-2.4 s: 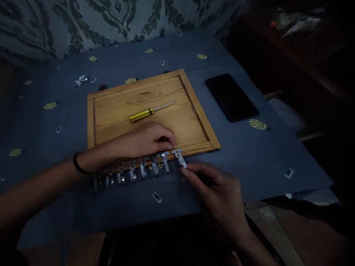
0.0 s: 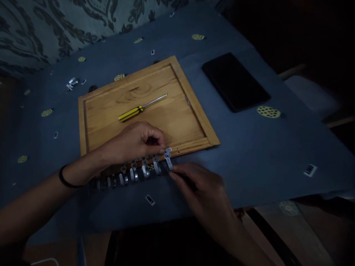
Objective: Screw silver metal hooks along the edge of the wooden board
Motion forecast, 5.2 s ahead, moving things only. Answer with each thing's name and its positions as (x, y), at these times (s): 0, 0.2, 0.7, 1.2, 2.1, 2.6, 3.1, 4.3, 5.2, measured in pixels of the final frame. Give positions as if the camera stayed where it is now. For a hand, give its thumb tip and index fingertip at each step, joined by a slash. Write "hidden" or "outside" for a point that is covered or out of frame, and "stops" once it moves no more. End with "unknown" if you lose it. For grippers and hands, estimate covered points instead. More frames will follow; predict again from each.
left hand: (165, 150)/(162, 154) (165, 150)/(161, 155) (164, 151)/(160, 156) (163, 150)/(159, 156) (164, 151)/(159, 158) (164, 151)/(160, 157) (149, 144)/(153, 149) (148, 149)/(164, 153) (150, 150)/(165, 155)
right hand: (173, 170)/(167, 173) (173, 171)/(168, 173) (173, 170)/(168, 173) (177, 172)/(170, 167) (194, 170)/(170, 157) (193, 169)/(169, 157) (198, 169)/(169, 157) (193, 169)/(170, 158) (197, 167)/(171, 156)

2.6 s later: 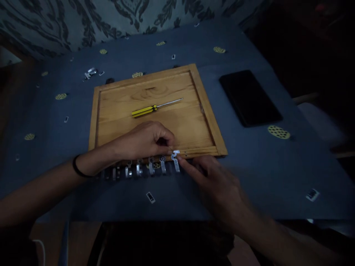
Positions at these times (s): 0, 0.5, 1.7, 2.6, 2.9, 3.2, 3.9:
left hand: (173, 151)/(168, 157) (161, 142)/(163, 148) (157, 147)/(172, 154) (160, 148)/(173, 156) (167, 156)/(178, 153) (166, 156)/(178, 154) (162, 154)/(175, 155)

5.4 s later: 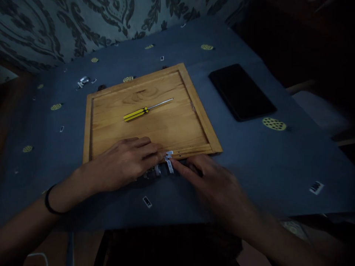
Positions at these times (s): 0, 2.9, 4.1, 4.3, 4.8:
left hand: (152, 158)/(168, 155) (80, 92)/(74, 87) (166, 147)/(164, 153) stops

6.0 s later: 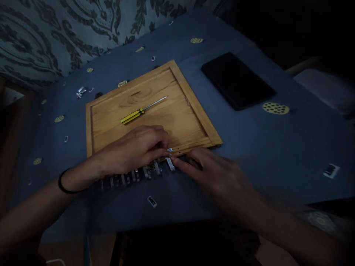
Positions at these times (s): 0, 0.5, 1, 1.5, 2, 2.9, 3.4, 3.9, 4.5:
yellow and black screwdriver: (141, 111) (141, 111) (141, 111) (141, 111) (141, 111) (148, 89) (210, 112) (191, 123) (190, 124)
left hand: (169, 150)/(163, 154) (172, 168)/(162, 150) (174, 172)/(164, 154) (175, 170)/(166, 155) stops
right hand: (195, 165)/(174, 158) (195, 165)/(172, 158) (195, 164)/(173, 160) (194, 165)/(172, 160) (194, 164)/(171, 159) (150, 101)/(151, 100) (178, 134)/(182, 127) (168, 140)/(172, 133) (168, 143)/(170, 136)

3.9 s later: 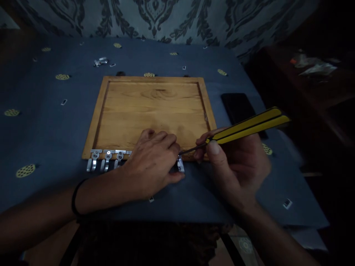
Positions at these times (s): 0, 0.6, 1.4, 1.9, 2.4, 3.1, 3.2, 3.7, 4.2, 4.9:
yellow and black screwdriver: (236, 133) (232, 134) (223, 139) (249, 129) (237, 136) (227, 142) (227, 142) (224, 143) (253, 140) (233, 144)
right hand: (205, 141)/(210, 136) (201, 144)/(207, 138) (197, 148)/(199, 142) (211, 133)/(223, 129) (208, 137)/(220, 133) (215, 147)/(214, 132) (209, 146)/(211, 139) (215, 145)/(217, 128) (236, 135)/(259, 137) (218, 144)/(236, 137)

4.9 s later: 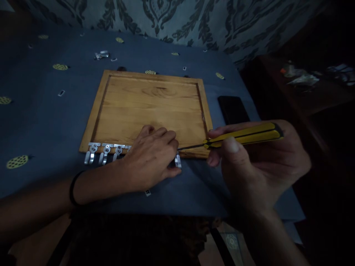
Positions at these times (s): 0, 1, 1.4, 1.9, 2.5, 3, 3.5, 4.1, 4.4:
yellow and black screwdriver: (230, 139) (247, 133) (230, 136) (226, 137) (220, 133) (230, 139) (224, 137) (224, 136) (248, 139)
right hand: (216, 139)/(233, 132) (244, 117)/(252, 125) (226, 128)/(244, 127) (222, 131)/(236, 119) (209, 132)/(229, 124) (224, 134)/(245, 129) (224, 134)/(229, 113) (220, 129)/(232, 125) (250, 125)/(236, 125)

